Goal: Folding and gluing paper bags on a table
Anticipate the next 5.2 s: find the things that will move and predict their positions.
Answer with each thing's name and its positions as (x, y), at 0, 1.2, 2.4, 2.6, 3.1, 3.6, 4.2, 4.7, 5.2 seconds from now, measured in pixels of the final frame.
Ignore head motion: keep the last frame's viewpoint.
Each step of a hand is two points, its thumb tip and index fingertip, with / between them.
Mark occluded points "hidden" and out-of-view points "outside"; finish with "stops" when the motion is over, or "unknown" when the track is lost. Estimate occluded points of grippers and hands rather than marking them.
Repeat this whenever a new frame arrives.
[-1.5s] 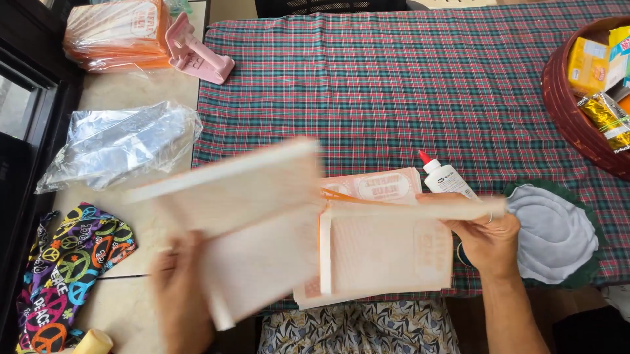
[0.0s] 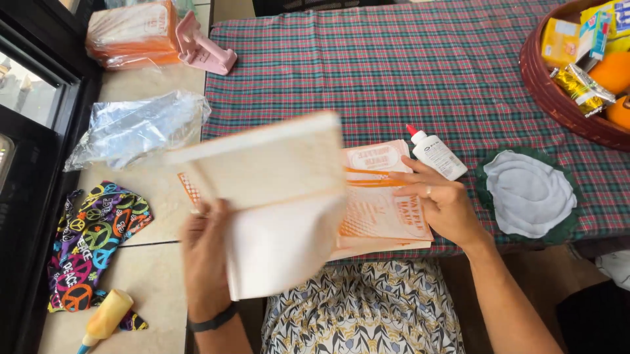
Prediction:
orange printed paper bag sheets: (276, 202) (219, 200) (358, 212) (362, 213) (368, 222) (362, 218) (367, 218) (362, 208) (358, 211)
left hand: (223, 204)/(217, 213) (164, 216)/(171, 211) (301, 202)/(314, 191) (296, 202)/(309, 200) (339, 217)/(338, 187) (352, 222)/(340, 181) (347, 258)/(353, 236) (352, 211)/(350, 186) (354, 222)/(338, 181)
right hand: (425, 191)/(395, 195) (355, 184)/(358, 183) (407, 194)/(410, 181) (412, 191)/(414, 178) (414, 204)/(394, 194) (364, 229)/(359, 184) (385, 257)/(379, 244) (364, 218)/(358, 192) (353, 229)/(347, 185)

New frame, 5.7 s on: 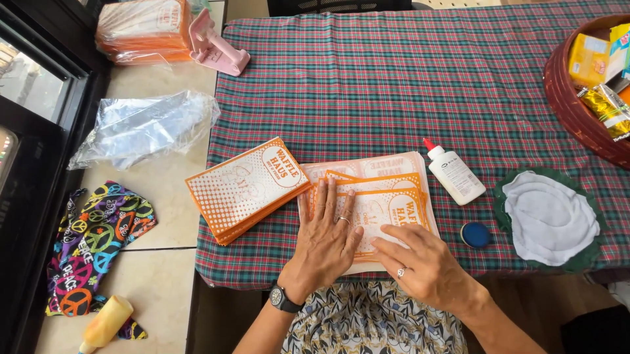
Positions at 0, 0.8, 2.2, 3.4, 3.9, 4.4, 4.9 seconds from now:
left hand: (361, 228)/(352, 191) (364, 213)/(357, 190) (373, 236)/(352, 187) (318, 272)/(310, 271) (234, 264)/(230, 272) (245, 258)/(232, 262) (255, 244)/(223, 229)
right hand: (378, 254)/(379, 251) (345, 247)/(346, 244) (369, 228)/(360, 201) (521, 236)/(538, 210) (602, 248)/(578, 248) unknown

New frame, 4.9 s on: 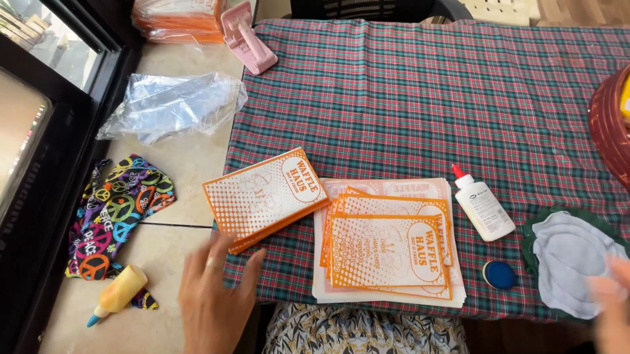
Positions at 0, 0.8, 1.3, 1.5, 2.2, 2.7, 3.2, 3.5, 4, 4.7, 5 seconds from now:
orange printed paper bag sheets: (264, 195) (261, 176) (399, 231) (408, 238) (409, 241) (399, 240) (335, 233) (197, 208) (389, 250) (264, 230) (373, 246)
orange printed paper bag sheet: hidden hidden hidden hidden hidden hidden (409, 236) (395, 239) hidden hidden hidden
left hand: (268, 259)/(238, 242) (232, 206)/(233, 187) (339, 233)/(354, 214) (344, 250)/(359, 202) (341, 231)/(358, 220) (342, 223)/(349, 230) (271, 217)/(278, 218) (148, 217)/(150, 220) (328, 225)/(339, 215) (205, 218)/(206, 228) (312, 224)/(321, 225)
right hand: (554, 269)/(561, 245) (354, 276)/(360, 201) (456, 238)/(466, 196) (460, 225)/(470, 202) (506, 223)/(461, 211) (451, 226)/(463, 214) (464, 226)/(471, 217) (454, 239)/(444, 242) (446, 236)/(457, 224) (449, 241)/(431, 239) (445, 240)/(453, 223)

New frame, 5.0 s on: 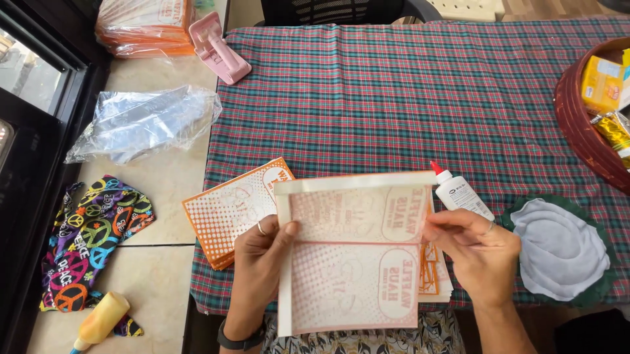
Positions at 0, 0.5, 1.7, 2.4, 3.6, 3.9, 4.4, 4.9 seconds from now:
orange printed paper bag sheets: (354, 246) (310, 244) (303, 243) (204, 228) (196, 220) (348, 244) (292, 237) (223, 238)
orange printed paper bag sheet: hidden hidden hidden hidden hidden hidden (394, 243) (376, 239)
left hand: (292, 230)/(301, 229) (271, 224)/(276, 227) (286, 229)/(296, 222) (162, 239)/(156, 230) (155, 229)/(147, 224) (291, 229)/(289, 234) (250, 229)/(251, 236) (170, 240)/(172, 229)
right hand: (424, 233)/(430, 215) (435, 227)/(441, 207) (437, 228)/(442, 208) (420, 249)/(402, 241) (428, 239)/(406, 235) (431, 238)/(429, 215) (447, 224)/(450, 206) (432, 235)/(406, 228)

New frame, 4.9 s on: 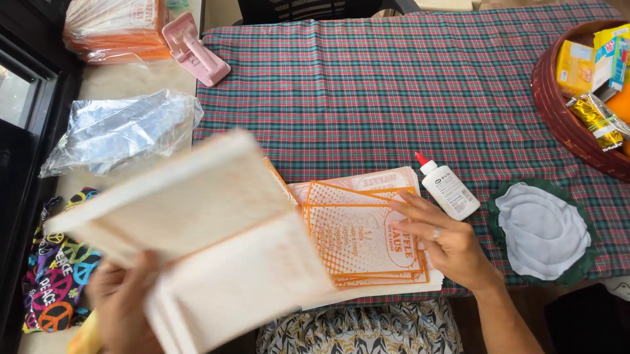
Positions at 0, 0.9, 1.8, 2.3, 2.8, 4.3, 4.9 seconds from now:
orange printed paper bag sheets: (212, 246) (234, 245) (356, 237) (351, 239) (351, 239) hidden hidden
orange printed paper bag sheets: (228, 206) (228, 206) (228, 206) (228, 206) (228, 206) (351, 253) (280, 258)
left hand: (155, 253)/(156, 241) (184, 246)/(180, 249) (342, 236)/(327, 199) (346, 240)/(334, 199) (255, 248)/(233, 209) (301, 250)/(303, 250) (231, 241)/(239, 249)
right hand: (419, 230)/(393, 224) (417, 233)/(405, 226) (389, 230)/(375, 208) (344, 271)/(350, 217) (346, 276)/(355, 215) (420, 219)/(408, 202) (422, 222)/(428, 209)

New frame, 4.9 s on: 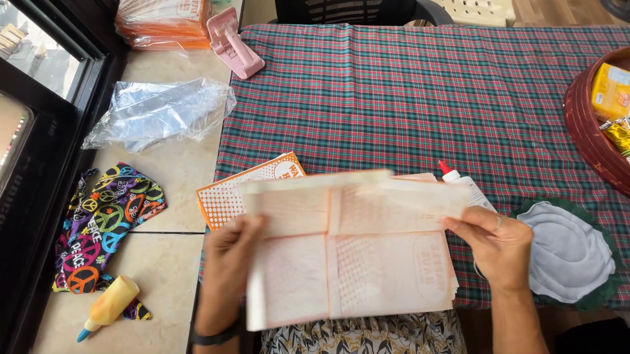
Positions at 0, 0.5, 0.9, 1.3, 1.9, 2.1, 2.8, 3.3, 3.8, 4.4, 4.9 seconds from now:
orange printed paper bag sheets: (310, 241) (333, 257) (385, 257) (547, 270) (431, 245) (400, 239) (188, 230) (373, 260) (421, 243) (491, 264) (409, 249)
orange printed paper bag sheet: (394, 241) (422, 248) hidden hidden hidden hidden hidden hidden hidden hidden hidden
orange printed paper bag sheet: hidden hidden (306, 262) (334, 231) (355, 232) hidden hidden hidden hidden hidden hidden
orange printed paper bag sheet: hidden hidden hidden hidden hidden hidden hidden hidden (313, 237) (383, 235) hidden
left hand: (260, 223)/(266, 232) (268, 227)/(267, 243) (307, 231)/(316, 223) (276, 219)/(274, 233) (345, 222)/(361, 208) (346, 222)/(359, 208) (132, 222)/(139, 249) (311, 231)/(322, 223) (274, 222)/(284, 210) (323, 229)/(349, 235) (347, 229)/(354, 240)
right hand: (446, 226)/(453, 213) (444, 244)/(433, 220) (436, 238)/(449, 209) (609, 250)/(580, 235) (478, 222)/(486, 209) (450, 218)/(463, 198) (450, 237)/(436, 236) (432, 244)/(437, 216) (483, 237)/(486, 220) (527, 232)/(532, 215) (459, 229)/(474, 215)

